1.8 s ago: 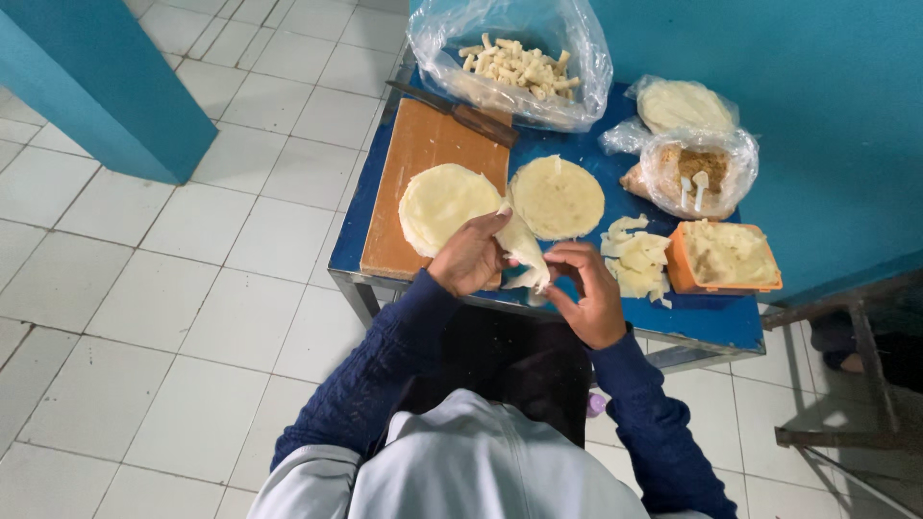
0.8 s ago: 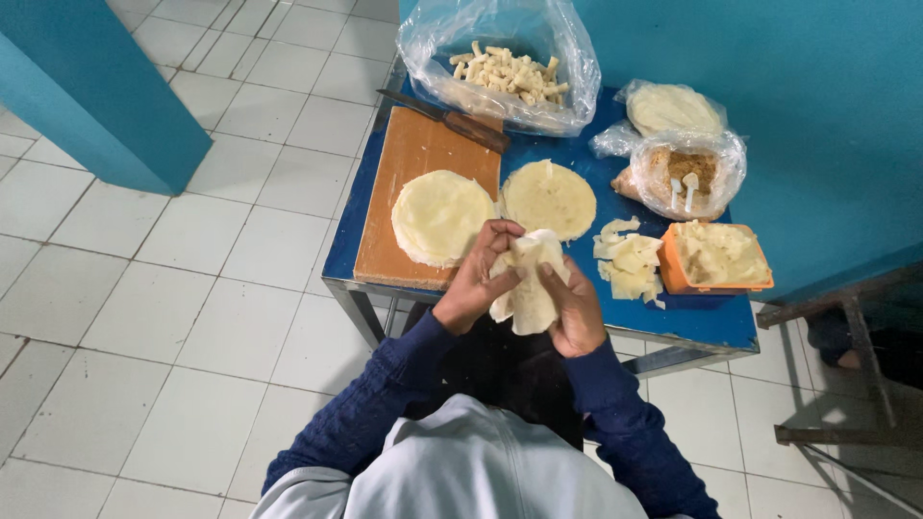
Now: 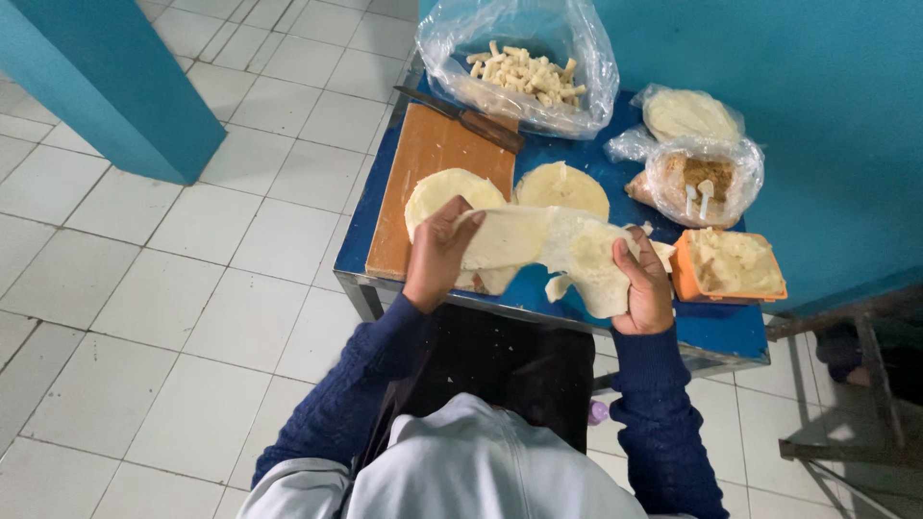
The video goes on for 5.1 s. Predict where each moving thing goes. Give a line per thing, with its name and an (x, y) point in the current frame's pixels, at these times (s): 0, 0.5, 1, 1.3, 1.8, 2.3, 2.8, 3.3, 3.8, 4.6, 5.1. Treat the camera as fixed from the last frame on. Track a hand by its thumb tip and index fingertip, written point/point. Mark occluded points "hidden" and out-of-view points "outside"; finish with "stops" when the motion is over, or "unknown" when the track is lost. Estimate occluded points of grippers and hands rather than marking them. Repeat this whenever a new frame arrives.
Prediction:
thin round pastry wrapper: (502, 242) (443, 199) (461, 235) (468, 281) (459, 216) (467, 221) (468, 219) (457, 217) stops
torn pastry wrapper piece: (594, 262) (601, 250) (587, 255) (575, 260) (575, 260) (575, 260) (575, 260) (575, 260) (598, 275) (583, 267) (588, 269)
left hand: (481, 214)/(473, 228) (397, 151)/(406, 158) (474, 187)/(473, 186) (481, 242)/(476, 235) (446, 178)/(439, 161) (473, 196)/(468, 162) (496, 238)/(494, 190) (493, 232)/(483, 172) (575, 261)/(577, 241) (579, 250)/(583, 250) (579, 217)/(584, 229)
right hand: (623, 242)/(618, 228) (628, 223)/(621, 212) (518, 252)/(533, 196) (508, 272)/(514, 275) (480, 186)/(488, 179) (486, 197)/(490, 176) (510, 217)/(504, 206) (641, 233)/(627, 216) (610, 251)/(599, 242) (600, 255)/(604, 251) (632, 245)/(634, 242)

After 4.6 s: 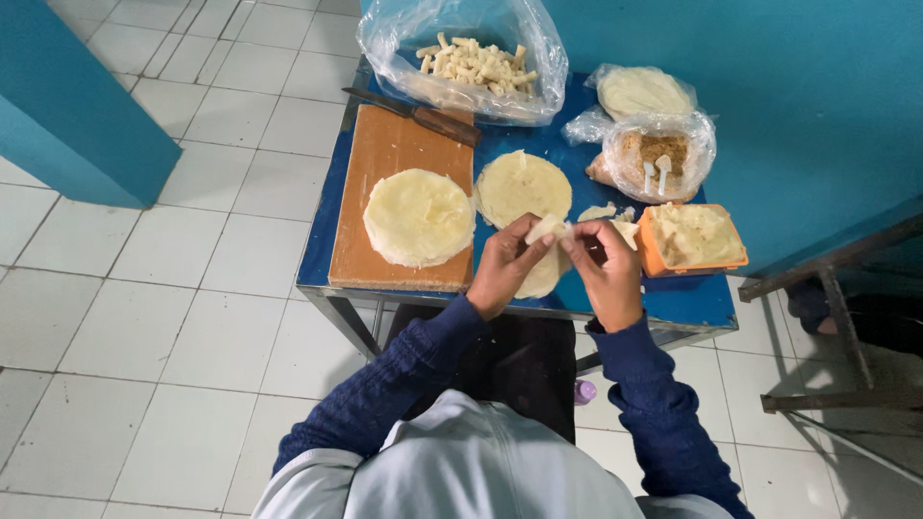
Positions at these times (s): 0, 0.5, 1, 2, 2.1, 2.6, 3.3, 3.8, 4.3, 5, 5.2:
torn pastry wrapper piece: (544, 257) (548, 258) (525, 223) (523, 253) (520, 255) (516, 270) (422, 277) (336, 289) (342, 281) stops
small torn pastry wrapper piece: hidden hidden hidden hidden hidden hidden (614, 243) (424, 192) (446, 203) (436, 204) (434, 206)
left hand: (547, 236)/(551, 236) (544, 204)/(551, 215) (532, 217)/(519, 213) (514, 253)/(506, 264) (515, 263)/(509, 266) (517, 264)/(514, 246) (410, 236)/(423, 236) (335, 255)/(352, 262) stops
right hand: (568, 240)/(572, 235) (598, 227)/(599, 224) (578, 241)/(576, 234) (563, 254)/(558, 246) (571, 256)/(549, 253) (533, 256)/(539, 254) (619, 213)/(619, 212) (436, 177)/(436, 173) (467, 188)/(467, 180) (439, 205)/(437, 197) (438, 213)/(438, 205)

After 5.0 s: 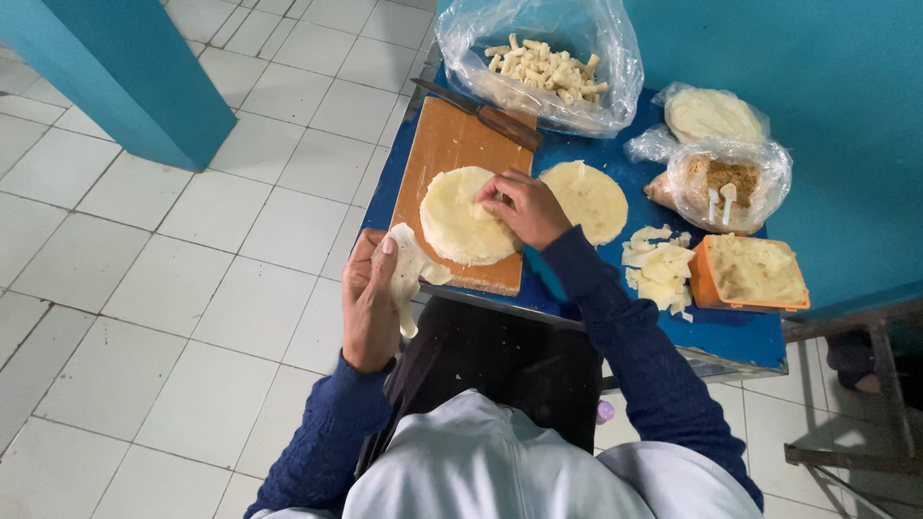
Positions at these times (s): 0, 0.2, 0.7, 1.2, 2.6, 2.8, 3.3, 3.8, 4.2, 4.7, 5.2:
torn pastry wrapper piece: (411, 270) (409, 272) (428, 249) (453, 223) (468, 236) hidden hidden hidden hidden hidden hidden
stack of round pastry wrappers: (587, 202) (587, 202) (587, 202) (587, 202) (587, 202) (587, 202) (581, 198) (575, 255) (572, 264) (590, 280) (568, 278)
left hand: (387, 241)/(400, 254) (387, 241)/(401, 252) (407, 222)/(419, 237) (435, 187)/(445, 200) (451, 235)/(459, 213) (481, 257)/(491, 207) (521, 279)/(524, 248) (536, 246)/(559, 237) (537, 274)/(559, 258) (570, 296)/(574, 276) (554, 285)/(552, 272)
right hand: (487, 205)/(486, 196) (486, 213)/(487, 205) (492, 213)/(495, 208) (509, 217)/(502, 203) (503, 253)/(490, 236) (527, 244)/(507, 231) (556, 223)/(558, 208) (573, 299)/(575, 274) (563, 288)/(570, 281) (581, 298)/(596, 259) (611, 274)/(605, 281)

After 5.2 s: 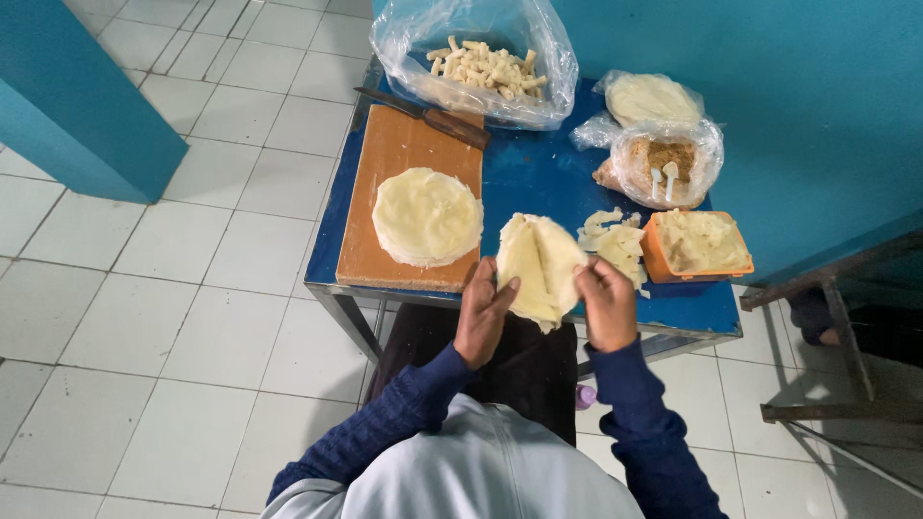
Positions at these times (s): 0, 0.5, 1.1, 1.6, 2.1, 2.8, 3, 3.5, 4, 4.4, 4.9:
stack of round pastry wrappers: (525, 268) (480, 264) (479, 269) (491, 300) (478, 300) (409, 317) (397, 316) (339, 323) (347, 326) (437, 335) (518, 274)
thin stack of speckled pastry wrappers: (560, 265) (605, 225) (528, 197) stops
thin round pastry wrapper: hidden hidden hidden (526, 310) (512, 309) (463, 322) (474, 309) (479, 150) (427, 213) (421, 216) (419, 209)
left hand: (518, 277)/(516, 265) (444, 294)/(439, 244) (453, 274)/(462, 238) (488, 307)/(495, 265) (474, 289)/(482, 279) (384, 306)/(394, 289) (367, 306)/(374, 290) (274, 322)/(304, 294) (287, 326)/(306, 313) (393, 322)/(402, 324) (502, 311)/(506, 300)
right hand: (573, 261)/(569, 268) (660, 218)/(651, 209) (498, 308)/(501, 285) (550, 286)/(535, 280) (535, 307)/(523, 289) (502, 321)/(477, 307) (515, 311)/(495, 299) (481, 202)/(470, 177) (439, 259)/(418, 232) (454, 256)/(449, 210) (513, 308)/(537, 289)

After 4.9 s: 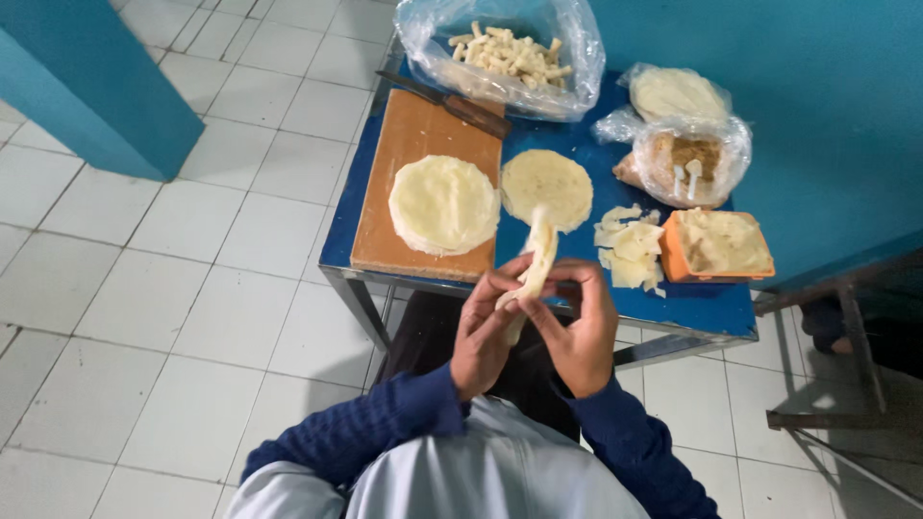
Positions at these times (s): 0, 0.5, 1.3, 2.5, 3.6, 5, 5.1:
stack of round pastry wrappers: (535, 267) (536, 267) (516, 284) (460, 253) (287, 251) (488, 226) (487, 228)
thin round pastry wrapper: hidden hidden (538, 277) (511, 284) (448, 200) (440, 203) (440, 203)
left hand: (515, 303)/(519, 293) (538, 282)/(524, 269) (497, 277)/(497, 262) (409, 246)/(425, 213) (218, 275)/(241, 230) (470, 243)/(486, 218) (468, 241)/(487, 213)
right hand: (526, 301)/(551, 283) (551, 286)/(545, 282) (559, 300)/(551, 298) (550, 279)/(533, 262) (466, 220)/(449, 201) (511, 240)/(508, 241) (521, 236)/(517, 236)

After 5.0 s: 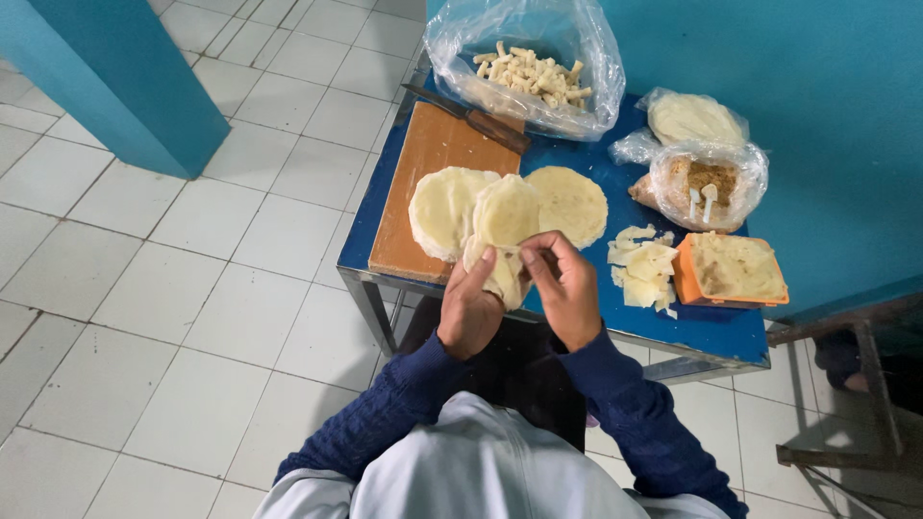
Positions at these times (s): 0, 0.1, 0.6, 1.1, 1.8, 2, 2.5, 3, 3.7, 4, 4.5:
stack of round pastry wrappers: (502, 238) (501, 240) (505, 244) (534, 259) (543, 289) (543, 290) (540, 298) (535, 303) (539, 297) (533, 306) (537, 291)
left hand: (484, 254)/(500, 231) (482, 252)/(502, 226) (497, 280)/(498, 224) (521, 261)/(525, 238) (536, 302)/(527, 294) (537, 304)/(533, 293) (531, 301)/(523, 278) (534, 289)/(523, 273) (526, 308)/(519, 290) (542, 294)/(528, 290) (525, 282)/(524, 277)
right hand: (524, 253)/(522, 254) (534, 249)/(530, 250) (514, 253)/(521, 248) (546, 263)/(550, 261) (538, 295)/(557, 286) (551, 288)/(562, 284) (564, 281)/(553, 276) (549, 284)/(556, 279) (551, 276)/(563, 275) (554, 285)/(564, 285) (577, 284)/(572, 273)

